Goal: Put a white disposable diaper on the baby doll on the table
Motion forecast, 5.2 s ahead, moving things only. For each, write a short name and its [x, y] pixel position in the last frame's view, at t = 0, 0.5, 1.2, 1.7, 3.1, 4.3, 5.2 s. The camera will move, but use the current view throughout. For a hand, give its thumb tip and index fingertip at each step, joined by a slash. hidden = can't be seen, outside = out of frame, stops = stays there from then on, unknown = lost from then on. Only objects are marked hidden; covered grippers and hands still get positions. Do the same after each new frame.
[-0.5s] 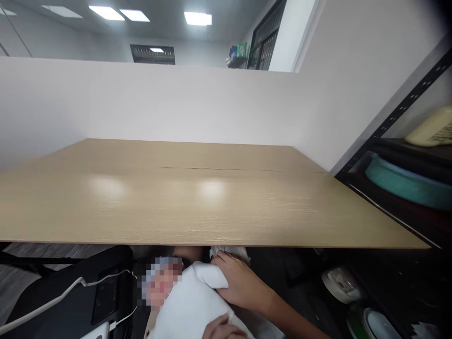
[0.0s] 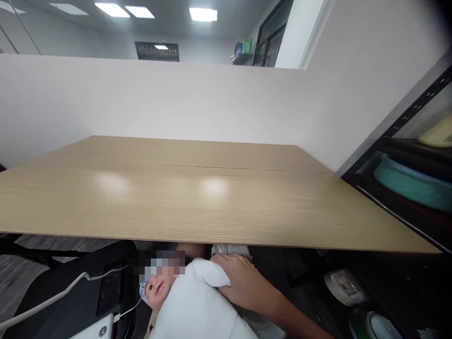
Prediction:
baby doll in white outfit: [201, 318] [214, 312] [220, 244] [217, 214] [214, 163] stops
left hand: [181, 321]/[182, 296] [157, 312]/[168, 272] [182, 224]/[187, 213] [188, 200]/[186, 194] [190, 162]/[183, 155] [179, 162]/[177, 163] [175, 159]/[174, 164]
right hand: [223, 282]/[213, 272] [250, 256]/[238, 245] [250, 222]/[250, 216] [244, 201]/[245, 201] [236, 165]/[241, 156] [250, 165]/[249, 164] [251, 165]/[251, 165]

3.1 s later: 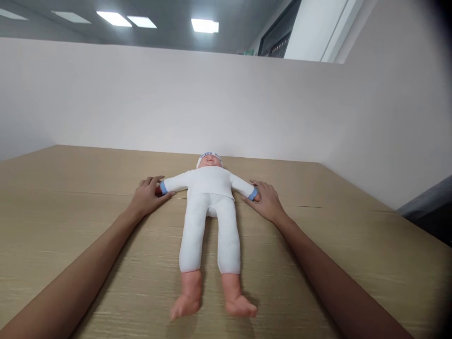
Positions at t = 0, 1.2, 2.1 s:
left hand: [172, 192]/[164, 179] [156, 191]/[154, 190] [150, 187]/[150, 193]
right hand: [244, 196]/[250, 183] [265, 199]/[263, 196] [267, 199]/[266, 197]

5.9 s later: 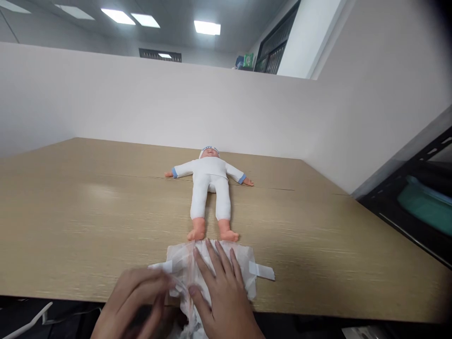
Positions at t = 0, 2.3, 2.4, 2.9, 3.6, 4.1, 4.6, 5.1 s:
baby doll in white outfit: [210, 177] [206, 165] [206, 167] [209, 174] stops
white disposable diaper: [210, 278] [206, 209] [206, 207] [206, 206] [206, 206] [206, 206] [208, 198] [210, 176]
right hand: [194, 285]/[194, 249] [215, 180]/[211, 183] [215, 192]/[213, 189] [218, 193]/[223, 172] [239, 212]/[226, 212] [227, 223]/[220, 205] [229, 203]/[226, 209] [224, 164]/[223, 170]

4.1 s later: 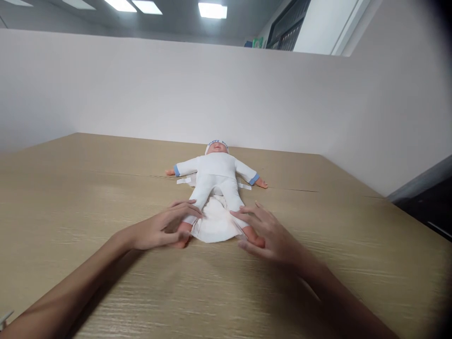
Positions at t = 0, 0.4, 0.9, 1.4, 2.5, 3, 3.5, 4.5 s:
white disposable diaper: [215, 217] [217, 205] [218, 177] [218, 178] stops
left hand: [188, 234]/[204, 220] [204, 201]/[198, 209] [211, 155]/[205, 163] [213, 156]/[209, 164] [232, 168]/[233, 170] [240, 180]/[235, 170] [240, 182]/[235, 170] [228, 172]/[237, 158]
right hand: [241, 236]/[231, 213] [242, 211]/[238, 217] [235, 162]/[233, 169] [232, 162]/[231, 169] [246, 175]/[245, 179] [247, 186]/[254, 188] [247, 171]/[251, 183] [231, 161]/[238, 171]

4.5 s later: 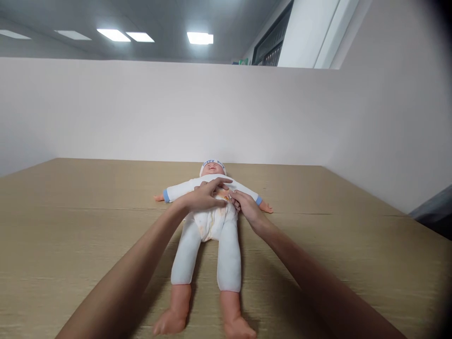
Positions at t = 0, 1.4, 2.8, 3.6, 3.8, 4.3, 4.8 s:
left hand: [224, 204]/[233, 184] [185, 199]/[185, 194] [168, 209]/[163, 200] [181, 190]/[177, 180] [189, 190]/[187, 181] [204, 194]/[201, 185] [202, 197]/[199, 188]
right hand: [227, 189]/[236, 200] [234, 211]/[226, 196] [180, 206]/[178, 194] [192, 192]/[185, 202] [210, 178]/[203, 184] [205, 187]/[207, 195] [203, 184]/[206, 192]

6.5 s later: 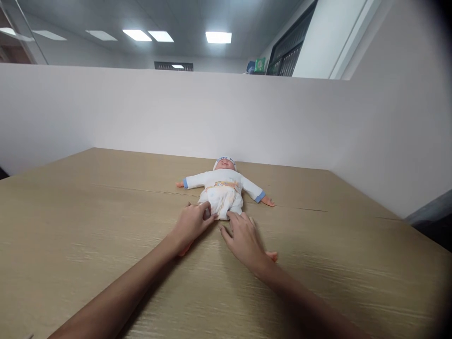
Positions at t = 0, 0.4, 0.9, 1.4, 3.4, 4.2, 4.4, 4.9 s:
left hand: [216, 214]/[209, 215] [216, 213]/[209, 215] [214, 212]/[209, 215] [214, 213]/[207, 209] [218, 204]/[219, 205] [213, 202]/[214, 202] stops
right hand: [222, 224]/[224, 217] [223, 226]/[223, 215] [222, 227]/[223, 216] [226, 215]/[235, 207] [223, 213]/[223, 213] [225, 210]/[225, 206] stops

